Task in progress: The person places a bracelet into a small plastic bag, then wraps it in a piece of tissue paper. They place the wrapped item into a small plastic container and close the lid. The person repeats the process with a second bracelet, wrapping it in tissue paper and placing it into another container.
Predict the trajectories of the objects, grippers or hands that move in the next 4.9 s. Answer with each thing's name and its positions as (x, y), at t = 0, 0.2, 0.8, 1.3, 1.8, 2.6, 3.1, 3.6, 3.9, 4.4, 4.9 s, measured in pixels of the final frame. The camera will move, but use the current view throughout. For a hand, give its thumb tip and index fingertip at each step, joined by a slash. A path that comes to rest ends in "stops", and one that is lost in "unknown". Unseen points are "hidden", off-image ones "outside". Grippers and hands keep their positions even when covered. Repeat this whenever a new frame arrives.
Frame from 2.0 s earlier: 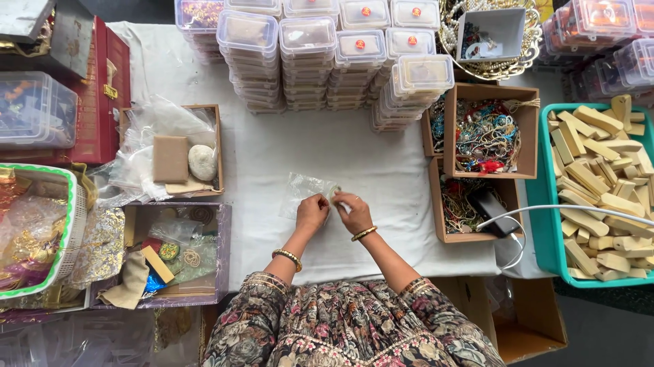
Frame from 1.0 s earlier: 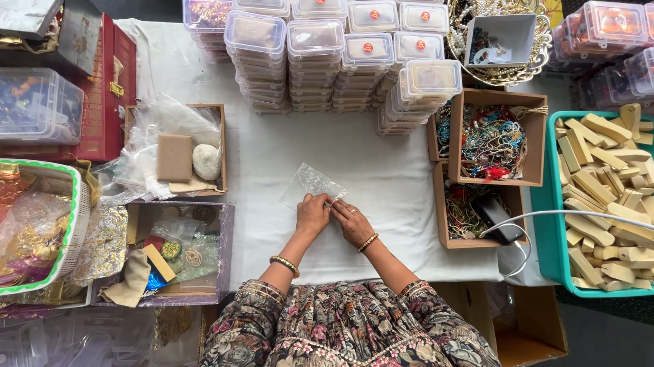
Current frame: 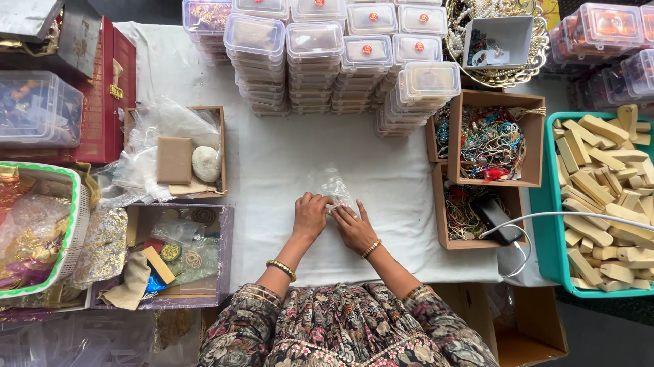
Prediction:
small clear plastic bag with bracelet: (327, 189) (326, 192) (336, 189) (333, 196) (338, 187) (326, 214) (330, 212) (338, 214) (338, 213) (336, 214) (335, 206)
left hand: (328, 209)/(332, 204) (327, 209)/(331, 206) (319, 208)/(319, 199) (314, 198)/(314, 198) (328, 191)/(322, 189) (294, 223)/(301, 214) (309, 215)/(309, 195) (331, 221)/(328, 198) (320, 222)/(332, 212) (325, 230)/(327, 227) (329, 211)/(326, 202)
right hand: (339, 226)/(334, 211) (346, 222)/(347, 207) (352, 195)/(352, 192) (351, 198)/(353, 193) (351, 197)/(356, 186) (355, 226)/(350, 220) (352, 222)/(346, 212) (339, 219)/(344, 208) (344, 221)/(350, 211) (351, 227)/(343, 221) (342, 211)/(347, 214)

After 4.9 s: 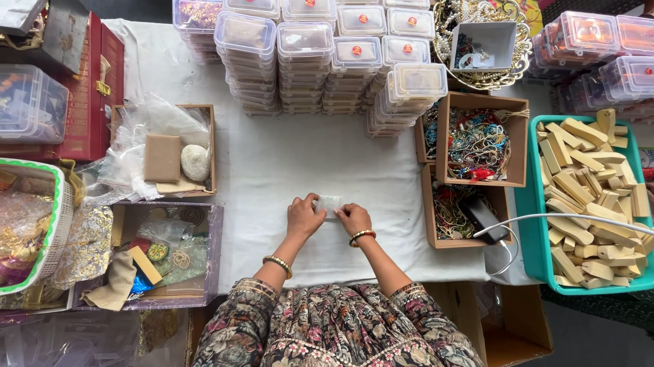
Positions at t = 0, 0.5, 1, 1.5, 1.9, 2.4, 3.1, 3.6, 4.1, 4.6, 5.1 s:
small clear plastic bag with bracelet: (328, 205) (334, 212) (315, 218) (299, 227) (329, 215) (337, 220) (335, 221) (335, 221) (339, 220) stops
purple organza pouches: (12, 271) (12, 271) (12, 271) (12, 271) (12, 271) (12, 271) (26, 269) outside (283, 173) (289, 173) outside
left hand: (322, 209)/(319, 200) (326, 208)/(322, 202) (305, 218)/(302, 207) (263, 221)/(259, 210) (27, 214)/(30, 202) (45, 196)/(51, 182) (37, 265)/(22, 257) outside (294, 212)/(292, 203) (274, 176)/(275, 173) outside
right hand: (335, 210)/(340, 213) (340, 214)/(341, 191) (319, 220)/(320, 214) (302, 227)/(298, 219) (329, 216)/(326, 208) (339, 221)/(338, 214) (339, 220)/(339, 214) (340, 219)/(340, 215) (342, 221)/(343, 215) stops

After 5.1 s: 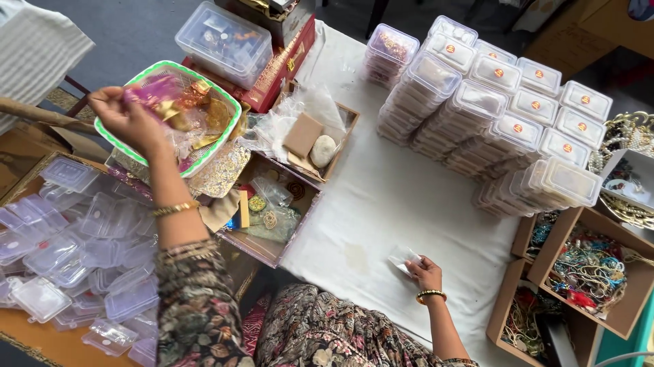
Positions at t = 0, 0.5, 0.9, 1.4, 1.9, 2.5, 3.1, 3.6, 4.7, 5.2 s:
purple organza pouches: (155, 97) (141, 131) stops
red organza pouch: (194, 95) (274, 103) (334, 110) (146, 104) hidden hidden hidden hidden hidden hidden
gold pouch: (215, 120) (215, 120) (215, 120) (215, 120) (209, 109) (383, 201) (381, 216) (170, 131) (188, 134) (188, 134)
white and gold organza pouch: (190, 140) (190, 140) (190, 140) (190, 140) (190, 140) (190, 140) (190, 140) (190, 140) (230, 90) (331, 173)
left hand: (133, 93)/(125, 93) (200, 110)/(200, 107) (304, 106)/(318, 94) (141, 99)/(155, 97) (213, 107)/(209, 104) (367, 197)/(382, 186) (371, 207)/(374, 202) (175, 138)/(167, 121) (212, 103)/(215, 99) (308, 132)/(320, 123)

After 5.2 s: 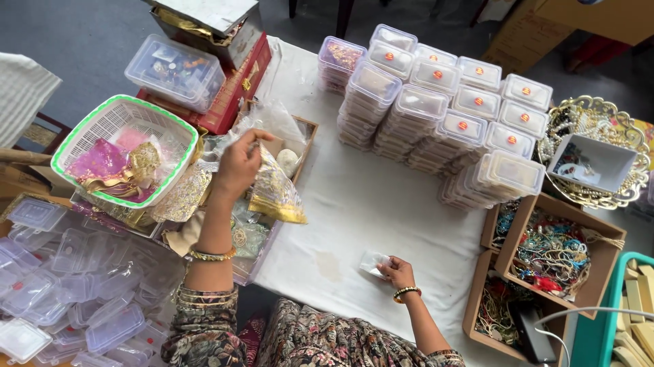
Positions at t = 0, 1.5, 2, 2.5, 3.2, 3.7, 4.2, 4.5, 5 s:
small clear plastic bag with bracelet: (374, 264) (378, 267) (377, 269) (376, 265) (387, 271) (370, 258) (363, 251) stops
white and gold organza pouch: (274, 189) (160, 183) stops
beige drawstring pouch: (265, 180) (265, 180) (274, 183) (307, 192) (344, 234) (346, 237) (355, 240) (359, 243) (356, 245)
left hand: (256, 150)/(268, 140) (250, 180)/(252, 174) (264, 176)/(265, 177) (299, 175)/(294, 177) (359, 253)/(356, 242) (354, 247)/(351, 247) (355, 247)/(352, 249) (357, 249)/(353, 246) (360, 254)/(362, 253)
right hand: (379, 263)/(380, 262) (383, 267)/(384, 264) (382, 268)/(383, 267) (380, 266)/(381, 262) (390, 269)/(391, 263) (375, 258)/(375, 252) (364, 252)/(365, 248) (369, 252)/(368, 248) (367, 251)/(373, 251)

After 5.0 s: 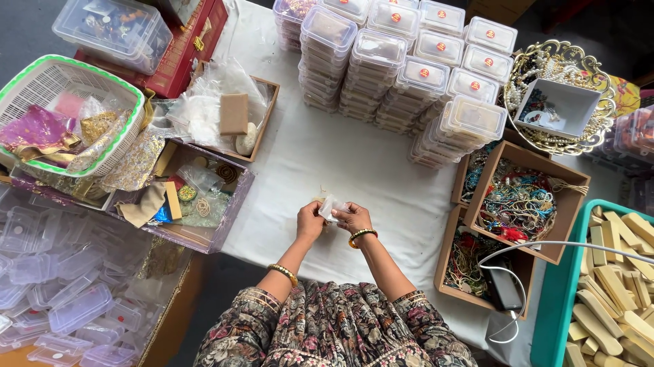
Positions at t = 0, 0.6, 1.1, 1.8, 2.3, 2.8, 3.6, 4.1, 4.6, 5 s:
beige drawstring pouch: (321, 204) (324, 201) (325, 196) (327, 200) (325, 206) (324, 187) (338, 212) stops
left hand: (326, 213)/(328, 212) (327, 206)/(326, 206) (330, 205)/(329, 207) (328, 199)/(325, 193) (324, 197)/(325, 195) (337, 201)/(337, 198) (332, 204)/(334, 186) (342, 205)/(339, 197) (339, 197)/(338, 202) (338, 196)/(336, 203)
right hand: (334, 210)/(340, 210) (335, 209)/(337, 200) (336, 207)/(342, 201) (334, 203)/(341, 204) (329, 208)/(333, 207) (343, 198)/(344, 200) (347, 204)/(348, 203) (342, 212)/(346, 202) (342, 212)/(347, 203) (347, 209)/(353, 197)

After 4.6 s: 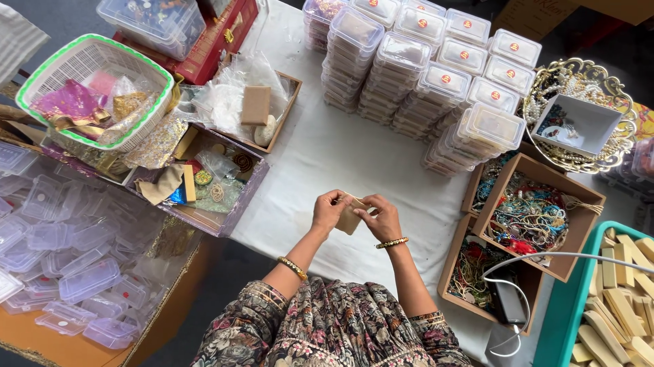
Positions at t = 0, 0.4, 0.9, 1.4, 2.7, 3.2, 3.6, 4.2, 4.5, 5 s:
beige drawstring pouch: (350, 215) (352, 216) (357, 215) (356, 222) (354, 229) (364, 226) (374, 221) (376, 230) stops
small clear plastic container: hidden hidden hidden hidden hidden hidden (89, 261) (92, 231) (94, 230) (206, 197)
left hand: (352, 197)/(350, 202) (350, 196)/(348, 203) (351, 201)/(349, 200) (354, 206)/(351, 209) (340, 218)/(347, 218) (306, 203)/(309, 203) (124, 242)/(120, 237) (130, 230)/(107, 242) (121, 228)/(105, 233) (194, 210)/(201, 181)
right hand: (353, 212)/(358, 204) (359, 209)/(365, 198) (369, 206)/(372, 202) (368, 212)/(370, 206) (370, 209)/(355, 208) (365, 222)/(364, 214) (376, 218)/(377, 212) (378, 226)/(380, 221) stops

